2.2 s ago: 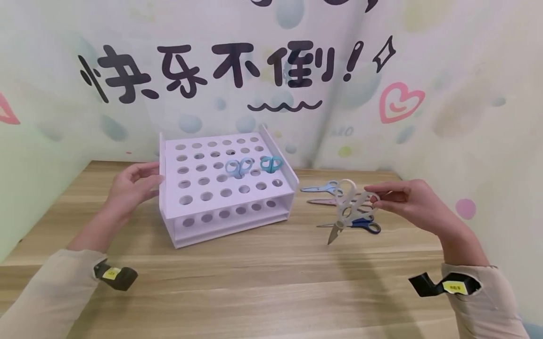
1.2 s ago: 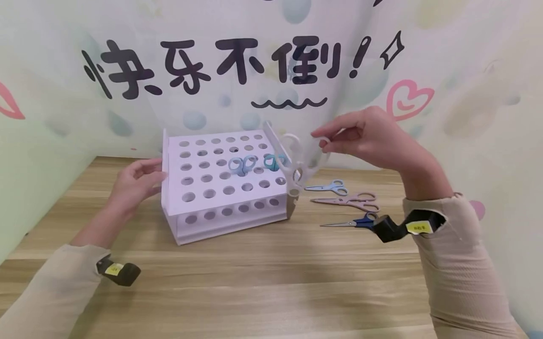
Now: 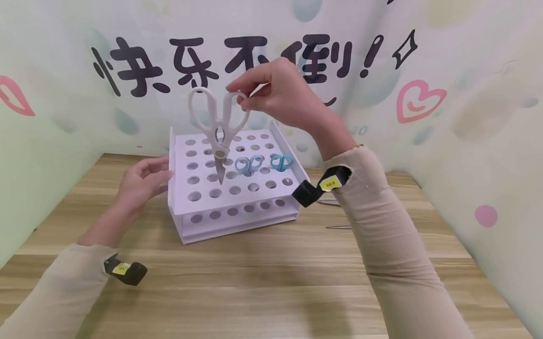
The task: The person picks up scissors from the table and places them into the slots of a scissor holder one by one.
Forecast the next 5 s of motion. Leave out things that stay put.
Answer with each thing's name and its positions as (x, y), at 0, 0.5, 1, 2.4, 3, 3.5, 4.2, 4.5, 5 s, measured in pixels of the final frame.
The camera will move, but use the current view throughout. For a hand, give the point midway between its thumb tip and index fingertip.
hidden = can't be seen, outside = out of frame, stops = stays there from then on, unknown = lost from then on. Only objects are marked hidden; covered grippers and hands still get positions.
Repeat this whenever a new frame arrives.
white kitchen scissors: (221, 134) (210, 144) (210, 158) (214, 158) stops
right hand: (235, 100) (222, 114) (219, 131) (228, 136) (233, 132) (256, 132) (305, 152) (323, 165) (353, 191)

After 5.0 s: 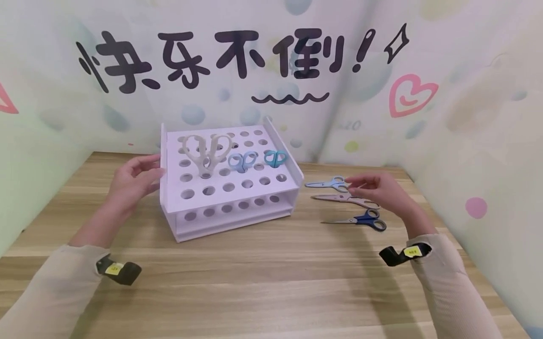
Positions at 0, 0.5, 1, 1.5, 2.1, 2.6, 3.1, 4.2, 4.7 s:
dark blue scissors: (361, 220) (361, 220) (361, 220) (360, 219) (361, 219) (363, 220) (367, 215) (359, 202) (346, 197)
right hand: (346, 187) (370, 208) (378, 218) (378, 223) (377, 224) (379, 225) (386, 219) (382, 199) (366, 190)

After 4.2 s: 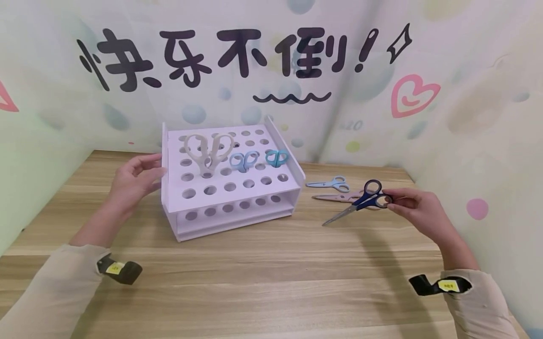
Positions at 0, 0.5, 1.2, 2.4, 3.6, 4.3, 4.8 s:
dark blue scissors: (361, 202) (349, 197) (327, 187) (300, 137) (286, 163) (283, 168) (284, 167)
right hand: (384, 200) (367, 190) (341, 175) (316, 114) (299, 146) (294, 154) (295, 153)

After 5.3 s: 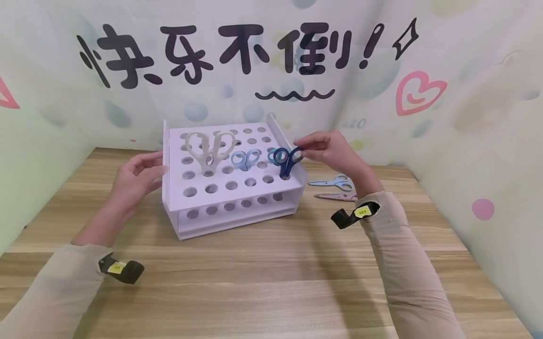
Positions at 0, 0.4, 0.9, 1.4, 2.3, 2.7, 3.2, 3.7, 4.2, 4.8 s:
right hand: (299, 149) (309, 148) (329, 161) (354, 180) (377, 198) (381, 200) (381, 200) (377, 203) (376, 203) (379, 207)

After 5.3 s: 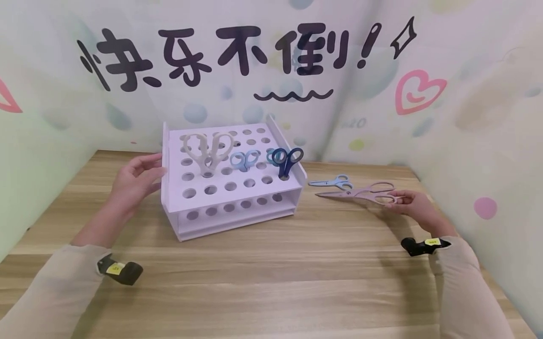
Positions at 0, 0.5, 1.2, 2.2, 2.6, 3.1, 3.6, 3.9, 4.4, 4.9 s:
pink kitchen scissors: (358, 194) (359, 186) (347, 169) (334, 164) (322, 168) (293, 167) (280, 151) (269, 138) (257, 134) (249, 143)
right hand: (386, 202) (388, 187) (375, 159) (354, 143) (340, 143) (312, 135) (294, 112) (285, 97) (270, 94) (262, 101)

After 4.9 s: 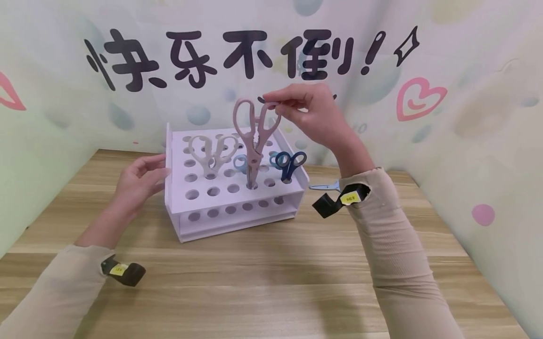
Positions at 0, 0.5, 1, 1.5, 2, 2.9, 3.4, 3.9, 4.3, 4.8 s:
pink kitchen scissors: (255, 145) (253, 161) stops
right hand: (269, 104) (267, 125) (266, 136) (268, 139) (267, 136) (330, 147) (351, 170) (349, 184) (347, 189) (346, 190)

